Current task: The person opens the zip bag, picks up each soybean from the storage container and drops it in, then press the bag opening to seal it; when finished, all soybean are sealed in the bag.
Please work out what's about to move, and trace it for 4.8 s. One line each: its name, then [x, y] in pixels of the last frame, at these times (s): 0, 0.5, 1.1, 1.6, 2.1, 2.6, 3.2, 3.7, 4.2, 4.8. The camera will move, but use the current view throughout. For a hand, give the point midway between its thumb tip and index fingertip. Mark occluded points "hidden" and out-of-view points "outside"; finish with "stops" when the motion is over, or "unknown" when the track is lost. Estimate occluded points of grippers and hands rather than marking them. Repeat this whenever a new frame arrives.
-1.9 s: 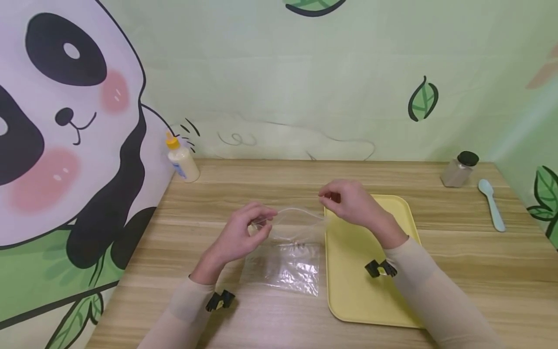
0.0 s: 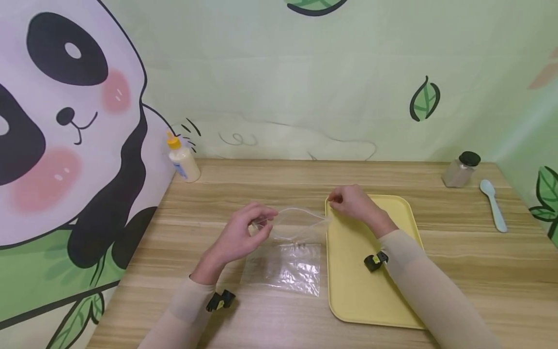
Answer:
small pale soybean: hidden hidden hidden hidden [333, 206] [332, 204] [331, 199] [328, 196] [322, 196] [309, 203]
right hand: [323, 201] [324, 202] [324, 203] [326, 204] [327, 204] [325, 201] [324, 197] [322, 196] [316, 196] [305, 203]

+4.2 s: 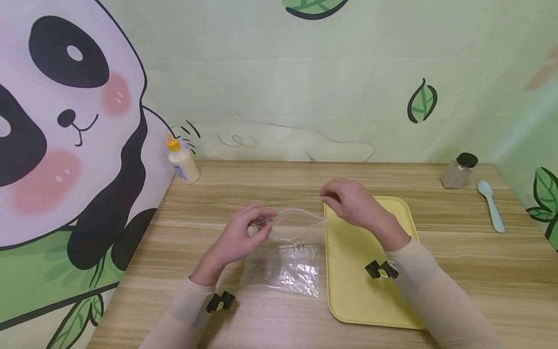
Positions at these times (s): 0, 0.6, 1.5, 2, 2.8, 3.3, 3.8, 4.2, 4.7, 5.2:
small pale soybean: [321, 197] [308, 203] [295, 214] [295, 213] hidden hidden hidden hidden hidden hidden
right hand: [315, 197] [304, 203] [291, 213] [292, 212] [303, 199] [314, 192] [322, 194] [324, 198] [324, 201] [325, 203]

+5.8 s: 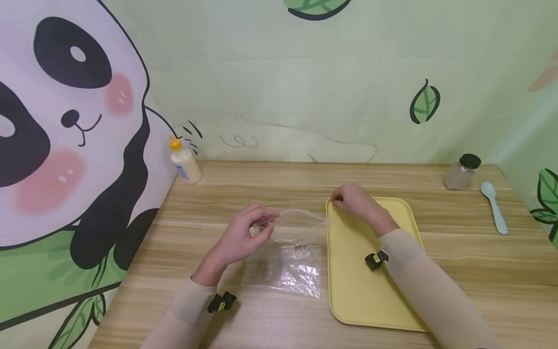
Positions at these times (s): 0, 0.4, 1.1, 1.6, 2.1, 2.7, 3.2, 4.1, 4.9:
small pale soybean: [332, 202] [329, 197] [317, 196] [306, 207] [301, 216] [302, 215] hidden hidden hidden
right hand: [325, 201] [323, 196] [311, 196] [301, 208] [299, 216] [298, 215] [309, 205] [334, 197] [336, 199]

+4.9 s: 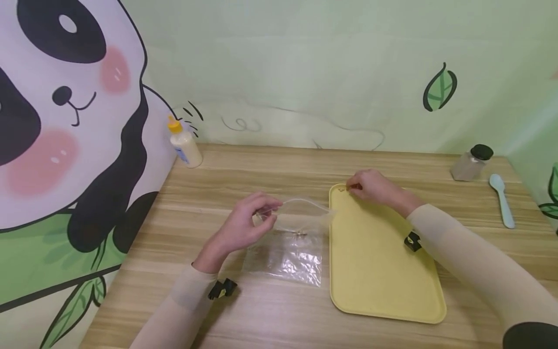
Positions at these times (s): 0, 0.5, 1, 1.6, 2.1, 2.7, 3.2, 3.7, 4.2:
small pale soybean: hidden hidden [347, 190] [347, 189] [346, 184] [336, 188] [324, 194] [311, 205] [307, 208]
right hand: [340, 189] [339, 190] [340, 191] [340, 189] [339, 185] [329, 188] [319, 195] [307, 205] [304, 208]

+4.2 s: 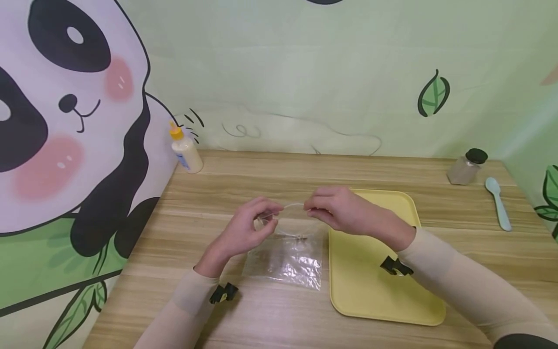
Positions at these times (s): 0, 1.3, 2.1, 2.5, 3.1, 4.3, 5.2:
right hand: [302, 211] [323, 187] [335, 191] [336, 192] [334, 193] [335, 194] [339, 191]

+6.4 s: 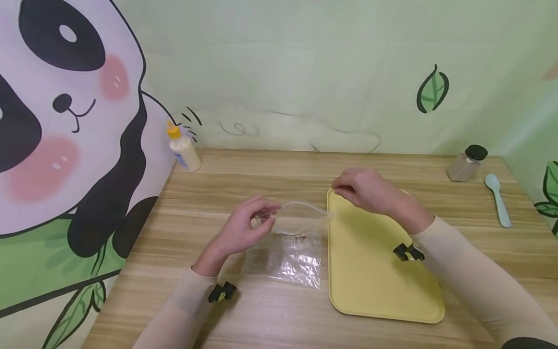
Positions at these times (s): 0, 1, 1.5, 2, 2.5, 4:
small pale soybean: [333, 189] [314, 201] [305, 207] [301, 209] [303, 207] hidden
right hand: [326, 190] [310, 202] [301, 208] [297, 211] [299, 209] [322, 183]

